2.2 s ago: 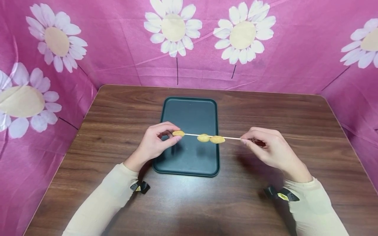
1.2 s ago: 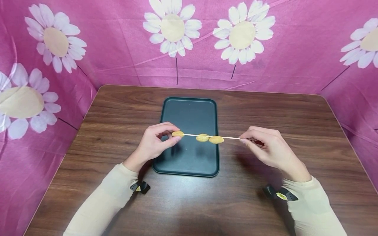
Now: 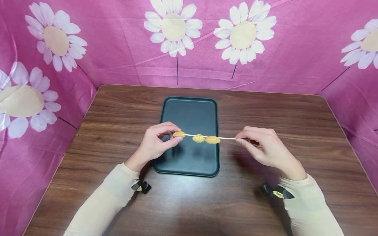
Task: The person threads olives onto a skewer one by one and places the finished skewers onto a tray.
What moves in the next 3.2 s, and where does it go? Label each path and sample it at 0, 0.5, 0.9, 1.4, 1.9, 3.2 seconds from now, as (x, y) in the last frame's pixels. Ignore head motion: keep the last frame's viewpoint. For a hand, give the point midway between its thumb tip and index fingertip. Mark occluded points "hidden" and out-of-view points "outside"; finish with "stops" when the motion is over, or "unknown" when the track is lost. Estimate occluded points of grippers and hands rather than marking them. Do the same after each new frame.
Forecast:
right hand: (242, 144) (241, 143) (242, 143) (242, 142) (241, 143) (234, 153)

